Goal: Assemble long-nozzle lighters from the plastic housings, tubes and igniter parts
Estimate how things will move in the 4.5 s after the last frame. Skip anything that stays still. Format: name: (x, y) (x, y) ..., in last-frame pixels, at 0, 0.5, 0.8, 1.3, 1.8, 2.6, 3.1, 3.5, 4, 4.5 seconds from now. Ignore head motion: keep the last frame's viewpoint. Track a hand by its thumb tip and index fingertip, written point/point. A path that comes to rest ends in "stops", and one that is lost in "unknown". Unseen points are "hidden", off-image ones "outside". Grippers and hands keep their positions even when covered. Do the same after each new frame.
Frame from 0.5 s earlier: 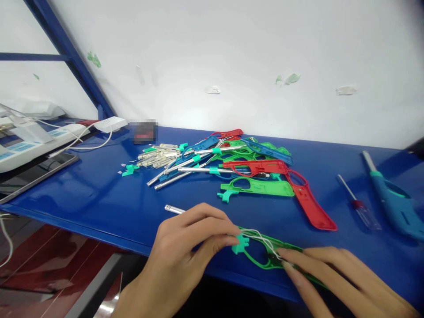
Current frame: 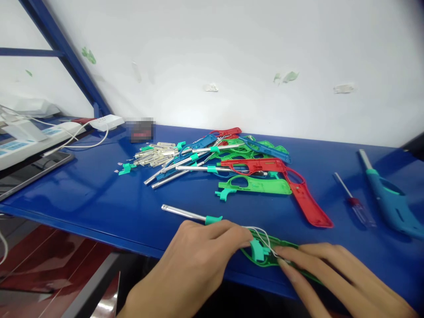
green lighter housing half: hidden (280, 247) (279, 249) (280, 253) (279, 251) (281, 257) (282, 257) (285, 258) (288, 263) (285, 261)
left hand: (229, 241)/(255, 243) (232, 238)/(246, 241) (231, 238)/(244, 240) (232, 237)/(244, 242) (230, 240)/(243, 242) (235, 237)/(242, 239) (231, 239)/(244, 237) (235, 238)/(253, 236) (240, 243)/(268, 244) (246, 237)/(266, 256)

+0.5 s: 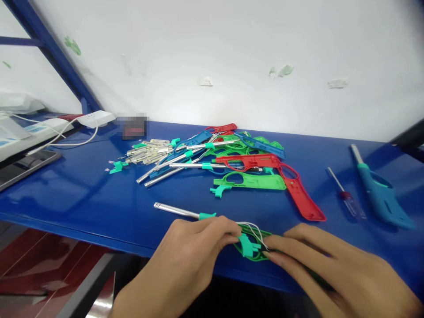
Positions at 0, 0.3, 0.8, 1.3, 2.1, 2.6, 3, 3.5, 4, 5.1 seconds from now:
green lighter housing half: (275, 243) (274, 244) (274, 249) (274, 247) (276, 252) (276, 252) (279, 254) (282, 258) (279, 256) (280, 255)
teal plastic trigger: (248, 246) (248, 248) (246, 245) (248, 247) (247, 245) (250, 242) (254, 244) (257, 249) stops
left hand: (227, 235)/(241, 238) (226, 236)/(239, 238) (227, 235)/(238, 240) (225, 237)/(237, 239) (230, 235)/(237, 237) (226, 236)/(239, 234) (230, 236)/(248, 233) (235, 240)/(263, 240) (241, 235)/(260, 253) (235, 229)/(257, 243)
right hand: (288, 261)/(264, 251) (297, 263)/(268, 253) (278, 254)/(266, 249) (268, 249)/(266, 252) (270, 245)/(271, 243) (266, 252)/(270, 256) (264, 256)/(272, 259) (268, 264)/(283, 257) (265, 263)/(276, 255) (263, 261)/(278, 270)

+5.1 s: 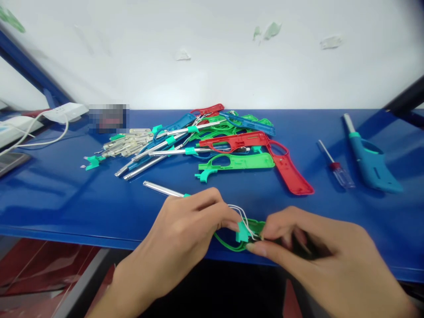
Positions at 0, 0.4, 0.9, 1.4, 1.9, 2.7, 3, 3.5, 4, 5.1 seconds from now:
left hand: (218, 213)/(241, 225) (223, 217)/(239, 225) (217, 209)/(238, 223) (220, 208)/(242, 220) (215, 218)/(249, 219) (212, 224)/(235, 222) (214, 228)/(236, 225) (230, 242)/(244, 233) (242, 250)/(246, 251) (189, 211)/(206, 198)
right hand: (247, 241)/(264, 247) (248, 238)/(262, 238) (248, 236)/(262, 244) (250, 235)/(265, 243) (247, 228)/(253, 219) (249, 233)/(257, 229) (248, 233)/(256, 230) (292, 240)/(282, 238) (291, 261)/(279, 268) (275, 236)/(267, 223)

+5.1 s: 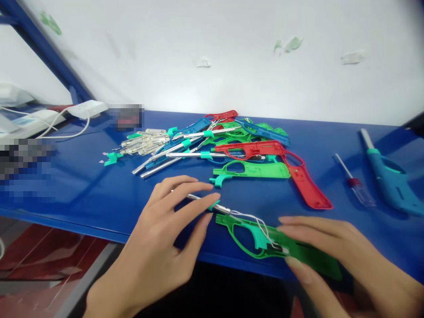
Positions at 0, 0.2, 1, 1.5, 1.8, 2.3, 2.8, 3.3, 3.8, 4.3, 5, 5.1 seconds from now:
metal nozzle tube with teal collar and wired igniter: (197, 199) (197, 200) (193, 212) (190, 213) stops
left hand: (206, 214)/(225, 203) (209, 209)/(224, 204) (200, 222)/(227, 221) (224, 229)/(228, 233) (225, 221)/(234, 227) (229, 221)/(252, 222) (226, 225)/(255, 223) (221, 227)/(252, 226) (223, 228)/(253, 224) (226, 228)/(255, 224) stops
right hand: (295, 249)/(287, 234) (267, 244)/(263, 220) (270, 247)/(264, 231) (276, 246)/(261, 221) (276, 248)/(262, 225) (277, 242)/(260, 227) (280, 244)/(265, 229) (279, 243)/(267, 230) (280, 239)/(270, 226) (283, 236)/(274, 225) (292, 242)/(284, 232) (290, 240)/(284, 233)

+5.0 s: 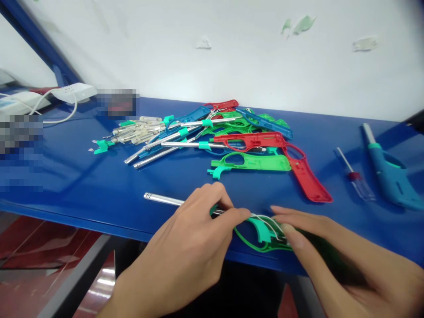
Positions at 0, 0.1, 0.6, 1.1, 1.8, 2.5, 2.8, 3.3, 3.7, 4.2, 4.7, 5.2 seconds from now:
left hand: (224, 220)/(253, 214) (224, 219)/(252, 213) (222, 221)/(250, 215) (223, 220)/(252, 215) (222, 221)/(251, 217) (222, 220)/(249, 218) (222, 220)/(249, 218) (221, 219)/(247, 218) (218, 223)/(246, 220) (212, 223)/(246, 218) (216, 223)/(253, 218) (214, 224)/(246, 219)
right hand: (290, 234)/(282, 224) (288, 233)/(282, 225) (291, 232)/(286, 227) (289, 231)/(286, 227) (290, 229)/(285, 226) (292, 232)/(287, 226) (287, 233)/(277, 226) (276, 238)/(268, 227) (274, 239)/(261, 222) (275, 241)/(262, 225) (276, 240)/(263, 225) (273, 238)/(265, 225)

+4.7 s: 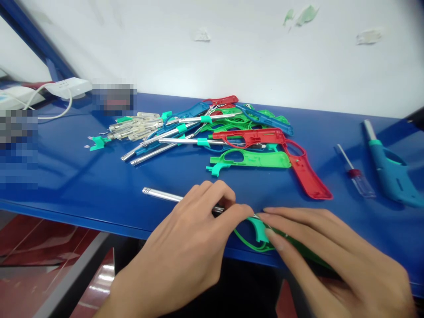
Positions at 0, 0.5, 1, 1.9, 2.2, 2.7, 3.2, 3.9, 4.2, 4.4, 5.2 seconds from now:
left hand: (215, 221)/(252, 216) (213, 221)/(245, 217) (212, 222)/(241, 217) (212, 223)/(247, 222) (212, 224)/(247, 220) (212, 223)/(246, 219) (217, 222)/(247, 221) (216, 223)/(247, 224) (218, 222)/(250, 223) (220, 222)/(247, 227) (220, 220)/(248, 227)
right hand: (275, 237)/(262, 223) (273, 236)/(264, 223) (274, 235)/(261, 225) (276, 235)/(262, 223) (282, 242)/(274, 232) (281, 263)/(267, 247) (279, 262)/(269, 244) (294, 272)/(279, 243) unknown

